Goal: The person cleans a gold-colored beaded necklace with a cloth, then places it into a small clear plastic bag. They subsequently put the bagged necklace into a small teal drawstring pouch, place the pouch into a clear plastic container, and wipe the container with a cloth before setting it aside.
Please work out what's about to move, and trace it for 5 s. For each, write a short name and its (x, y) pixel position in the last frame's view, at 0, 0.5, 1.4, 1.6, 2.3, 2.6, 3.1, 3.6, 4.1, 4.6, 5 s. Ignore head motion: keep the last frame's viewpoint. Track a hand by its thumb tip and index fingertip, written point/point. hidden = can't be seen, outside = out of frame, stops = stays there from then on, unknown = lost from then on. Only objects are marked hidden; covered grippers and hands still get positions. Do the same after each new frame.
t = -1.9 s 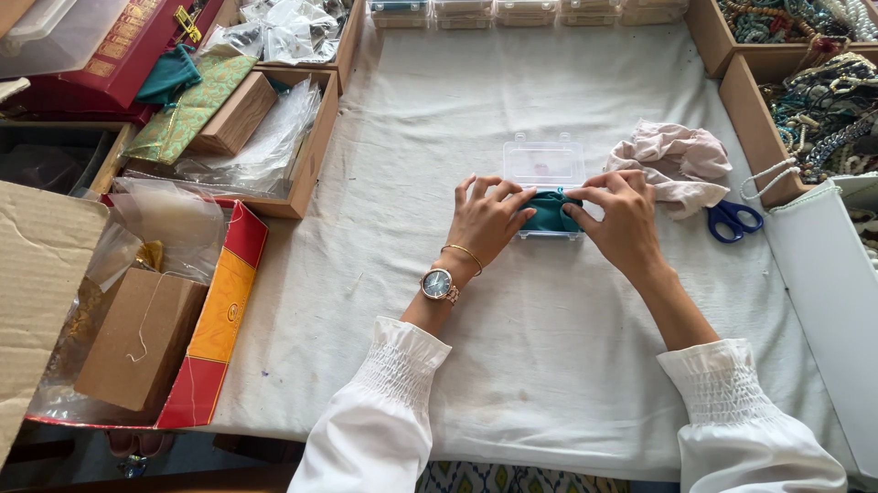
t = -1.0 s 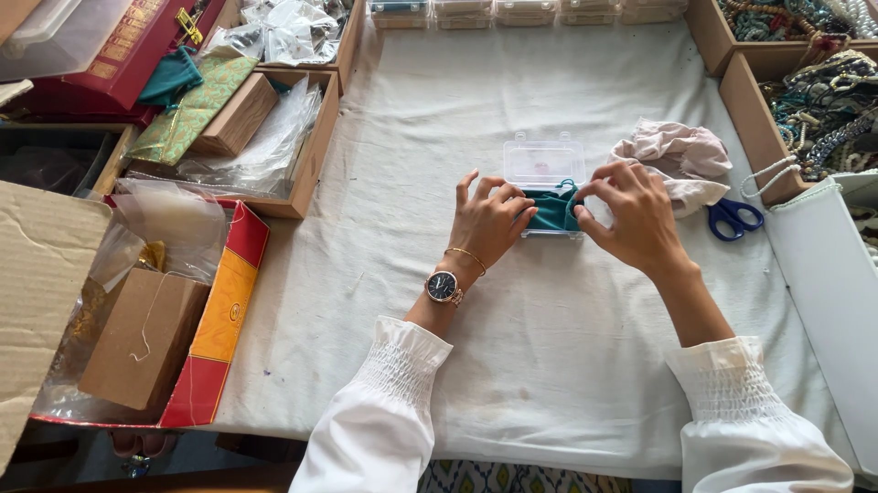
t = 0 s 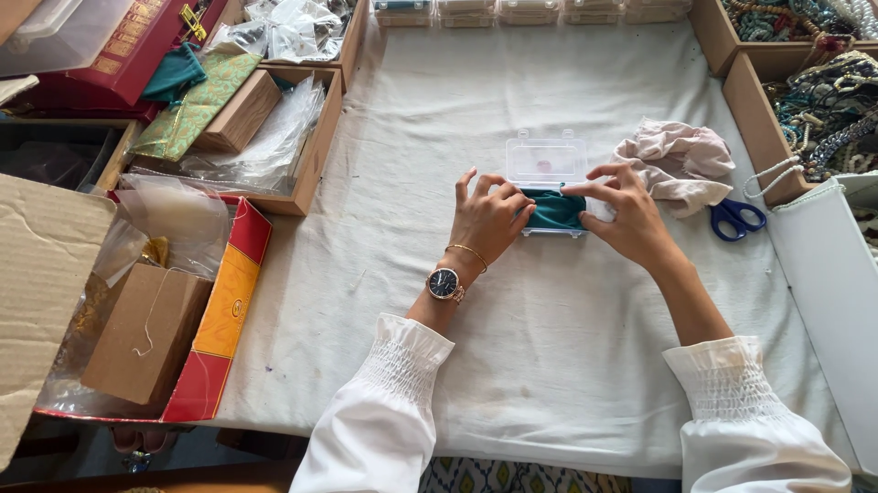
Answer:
clear plastic container with red sticker: (551, 200) (550, 200) (550, 200) (550, 200) (548, 201) (548, 197) (551, 213) (550, 212) (550, 206) (560, 189) (562, 186)
teal drawstring pouch: (554, 210) (555, 209) (554, 210) (553, 209) (550, 210) (550, 210) (550, 210) (550, 212) (550, 209) (560, 190) (562, 188)
pale pink cloth: (678, 162) (678, 162) (678, 162) (678, 162) (678, 162) (678, 162) (678, 162) (678, 162) (678, 162) (664, 161) (652, 175)
left hand: (534, 208)/(526, 208) (533, 208)/(525, 209) (532, 208)/(525, 208) (532, 208)/(525, 207) (533, 208)/(525, 194) (504, 190)/(486, 155) (521, 188)/(511, 172) (533, 206)/(530, 199) (537, 229)/(536, 187) (546, 218)/(544, 178) (547, 209)/(549, 168)
right hand: (582, 220)/(565, 195) (588, 210)/(585, 194) (582, 208)/(573, 194) (577, 208)/(575, 199) (585, 204)/(591, 173) (595, 196)/(593, 161) (598, 199)/(583, 190) (574, 212)/(557, 199) (562, 243)/(552, 198) (635, 181)/(659, 146) (659, 175)/(648, 152)

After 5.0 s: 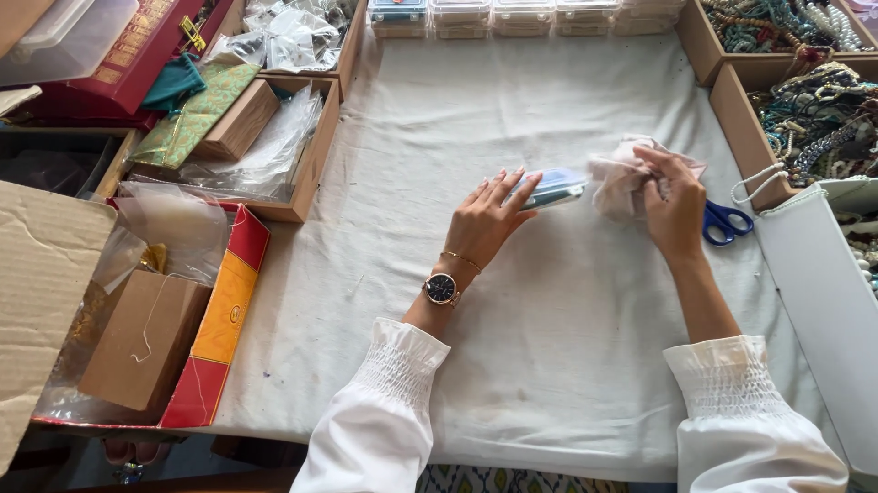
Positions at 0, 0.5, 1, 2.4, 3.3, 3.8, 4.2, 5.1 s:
clear plastic container with red sticker: (550, 189) (509, 199) (515, 197) (529, 195) (528, 197) (519, 199) stops
teal drawstring pouch: (550, 192) hidden hidden (525, 195) (525, 197) hidden hidden hidden
pale pink cloth: (637, 178) (559, 175) (552, 185) (575, 168) (574, 174) (568, 171) (548, 180) (565, 194)
left hand: (536, 212)/(537, 172) (523, 241)/(504, 204) (526, 246)/(503, 187) (526, 230)/(501, 168) (526, 233)/(501, 174) (523, 231)/(497, 172) (517, 235)/(497, 173) (525, 232)/(500, 171)
right hand: (644, 178)/(633, 156) (536, 224)/(546, 171) (561, 196)/(565, 174) (541, 210)/(555, 166) (535, 221)/(555, 160) (526, 228)/(541, 163) (504, 256)/(511, 184) (527, 238)/(544, 169)

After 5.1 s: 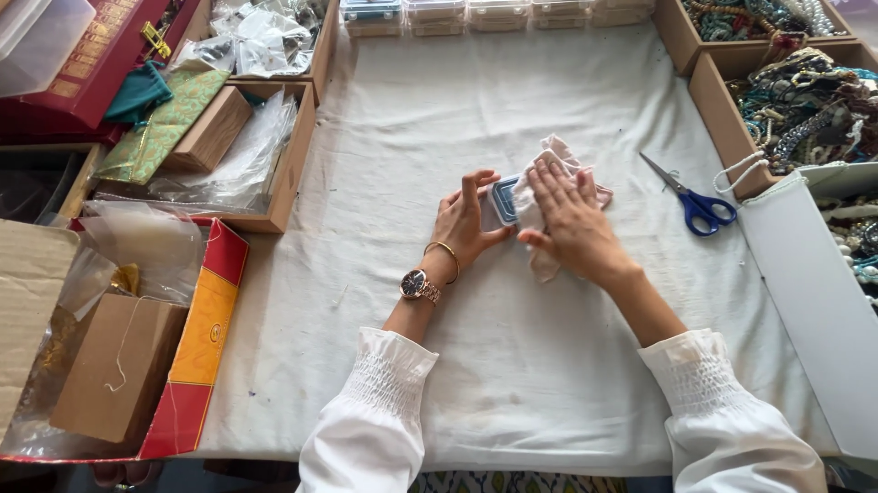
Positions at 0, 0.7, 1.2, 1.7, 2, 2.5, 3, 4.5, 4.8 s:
clear plastic container with red sticker: (510, 200) hidden hidden hidden (500, 207) (535, 195) (506, 210) (534, 196) (544, 192)
pale pink cloth: (554, 194) (559, 186) (560, 185) (571, 187) (577, 182) (616, 186) (546, 195) (682, 198) (682, 198)
right hand: (517, 239)/(532, 169) (494, 275)/(503, 192) (496, 272)/(506, 191) (505, 264)/(520, 185) (514, 248)/(527, 175) (625, 171)/(618, 166) (517, 227)/(519, 189) (544, 231)/(538, 196) (548, 220)/(540, 195)

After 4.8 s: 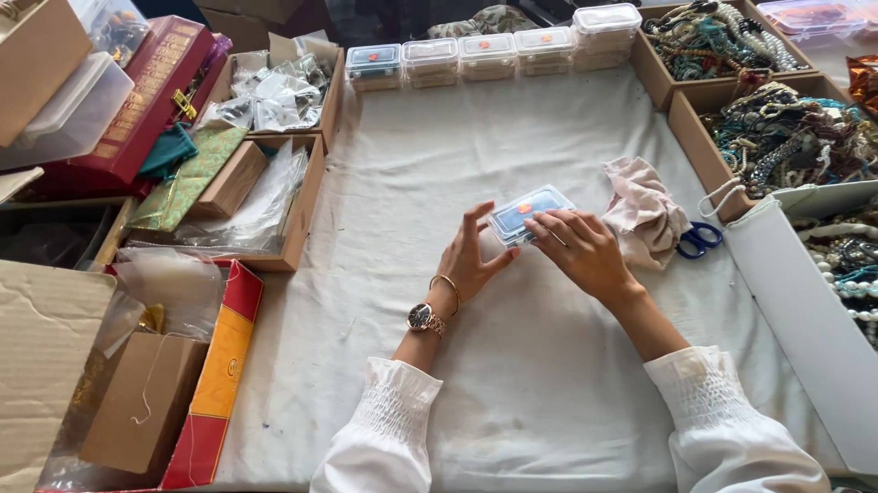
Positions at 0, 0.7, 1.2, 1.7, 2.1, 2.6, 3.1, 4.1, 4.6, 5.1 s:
clear plastic container with red sticker: (531, 216) (578, 124) (550, 51) (544, 34) (542, 24) (547, 35) stops
teal drawstring pouch: (528, 218) hidden hidden hidden (554, 31) (551, 31) (551, 31) hidden hidden hidden
pale pink cloth: (642, 211) (642, 211) (642, 211) (642, 211) (642, 211) (642, 211) (642, 211) (614, 233) (566, 268) (619, 233)
left hand: (519, 252)/(487, 201) (540, 270)/(536, 231) (549, 284)/(545, 247) (554, 285)/(550, 251) (558, 283)/(552, 249) (559, 285)/(552, 249) (559, 285)/(553, 247) (540, 292)/(530, 255) (543, 246)/(530, 236) outside/(620, 465)
right hand: (537, 242)/(527, 219) (573, 163)/(571, 141) (561, 78)/(562, 71) (561, 50)/(558, 42) (558, 47)/(555, 36) (550, 51)/(582, 11) (556, 56)/(596, 19) (620, 255)/(597, 223) (554, 251)/(544, 227) (573, 242)/(608, 205)

